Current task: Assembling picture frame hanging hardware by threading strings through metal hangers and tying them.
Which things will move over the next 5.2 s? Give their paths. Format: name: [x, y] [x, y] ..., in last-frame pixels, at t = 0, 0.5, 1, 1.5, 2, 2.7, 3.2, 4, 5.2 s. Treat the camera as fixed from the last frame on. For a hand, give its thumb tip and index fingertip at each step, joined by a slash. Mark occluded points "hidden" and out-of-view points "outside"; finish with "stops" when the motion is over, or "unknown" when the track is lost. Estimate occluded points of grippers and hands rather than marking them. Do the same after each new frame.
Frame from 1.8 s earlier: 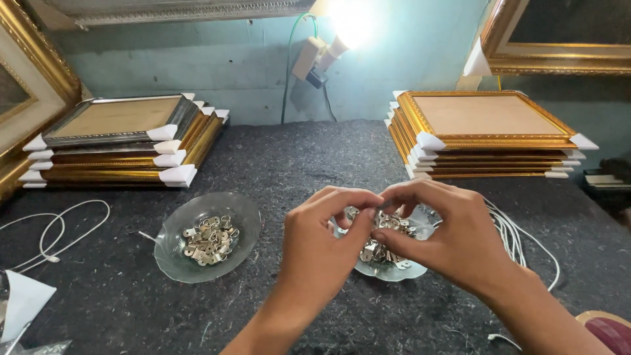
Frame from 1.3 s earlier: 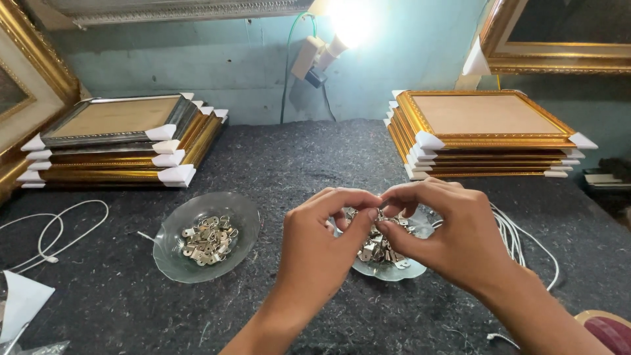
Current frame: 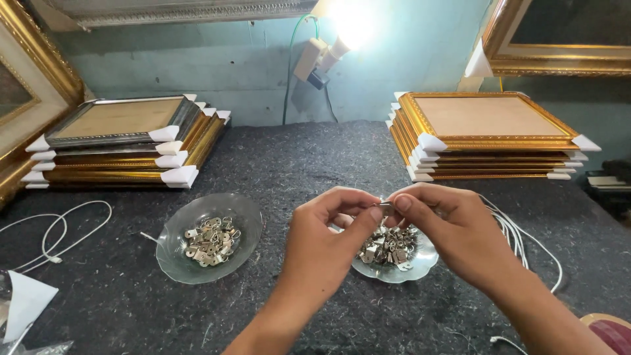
left hand: [379, 210]/[382, 209] [381, 215]/[385, 216] [375, 215]/[380, 217] [368, 209]/[374, 210] [368, 212]/[374, 213] [384, 208]/[387, 205] [375, 206]/[376, 201] [371, 212]/[380, 207] [373, 219]/[369, 227]
right hand: [397, 200]/[385, 216] [388, 207]/[394, 223] [387, 207]/[385, 216] [385, 210]/[379, 214] [381, 214]/[381, 220] [396, 209]/[385, 206] [391, 204]/[376, 208] [386, 214]/[388, 208] [386, 218]/[388, 216]

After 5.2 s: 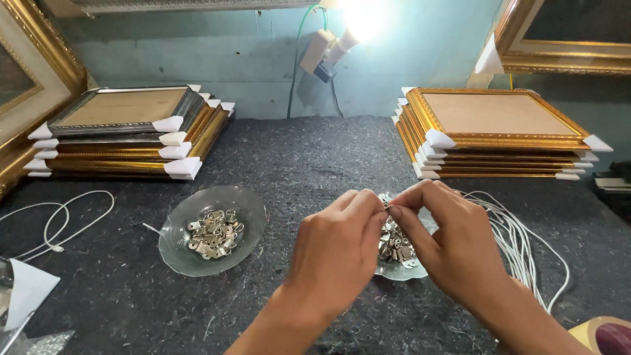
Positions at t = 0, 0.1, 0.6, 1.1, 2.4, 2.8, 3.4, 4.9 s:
small metal D-ring hanger: [386, 206] [385, 204] [385, 199] [383, 202] [384, 208] [377, 198] [175, 177] hidden
left hand: [381, 212]/[377, 220] [379, 211]/[373, 218] [381, 220]/[368, 225] [379, 232]/[374, 237] [378, 214]/[361, 242] [373, 207]/[374, 234] [170, 189]/[163, 206] [381, 236]/[381, 217]
right hand: [395, 212]/[396, 210] [394, 209]/[397, 204] [386, 225]/[402, 240] [391, 229]/[400, 247] [390, 224]/[394, 238] [402, 230]/[400, 231] [401, 230]/[406, 232] [402, 255]/[408, 252]

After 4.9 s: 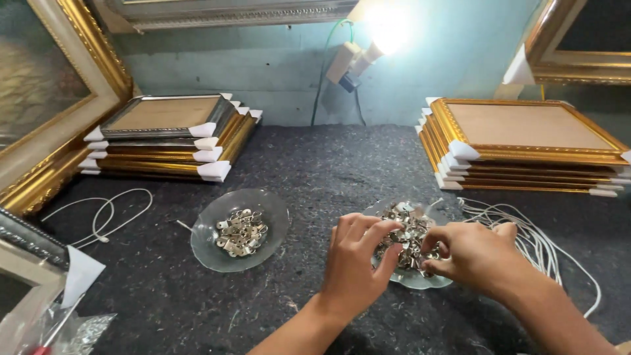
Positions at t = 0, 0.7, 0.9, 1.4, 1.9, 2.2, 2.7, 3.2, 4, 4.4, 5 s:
small metal hanger plate: hidden hidden hidden hidden [437, 233] [421, 232] [414, 221] [416, 204] [416, 200] [419, 205] [429, 213]
small wire D-ring: hidden [414, 246] [405, 237] [410, 243] [408, 241] [406, 236] [407, 228] [406, 208] [416, 210] [414, 212] [419, 215]
left hand: [399, 244]/[400, 227] [414, 252]/[410, 246] [400, 240]/[401, 239] [407, 246]/[408, 241] [403, 244]/[407, 238] [402, 241]/[405, 237] [399, 232]/[406, 224] [399, 210]/[406, 205] [412, 216]/[411, 201] [410, 214]/[414, 208] [413, 217]/[420, 212]
right hand: [420, 265]/[427, 263] [414, 230]/[420, 246] [438, 243]/[443, 255] [434, 245]/[440, 254] [439, 243]/[437, 235] [426, 233]/[418, 231] [422, 222]/[422, 215] [423, 213]/[419, 198] [420, 224]/[431, 224] [417, 233]/[422, 199] [434, 217]/[434, 214]

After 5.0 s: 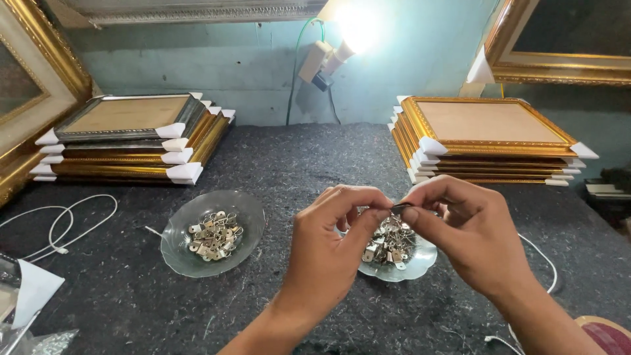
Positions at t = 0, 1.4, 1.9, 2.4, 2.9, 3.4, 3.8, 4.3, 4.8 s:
small metal hanger plate: [400, 207] [393, 205] [386, 200] [384, 200] [383, 204] [386, 201] [383, 203] [381, 205] [376, 202]
small wire D-ring: [390, 209] [388, 209] [378, 200] [380, 202] [378, 205] [380, 204] [380, 208] [375, 207] [371, 206]
left hand: [385, 211]/[391, 206] [389, 215]/[394, 211] [376, 202]/[379, 203] [386, 208]/[381, 199] [380, 209]/[380, 203] [380, 210]/[382, 208] [381, 215]/[386, 215] [379, 213]/[375, 211] [375, 211]/[369, 209]
right hand: [405, 211]/[405, 209] [403, 206]/[391, 204] [412, 192]/[390, 200] [389, 209]/[388, 200] [388, 212]/[387, 204] [392, 207]/[389, 206] [389, 205]/[383, 214] [395, 197]/[385, 205] [389, 199]/[381, 204]

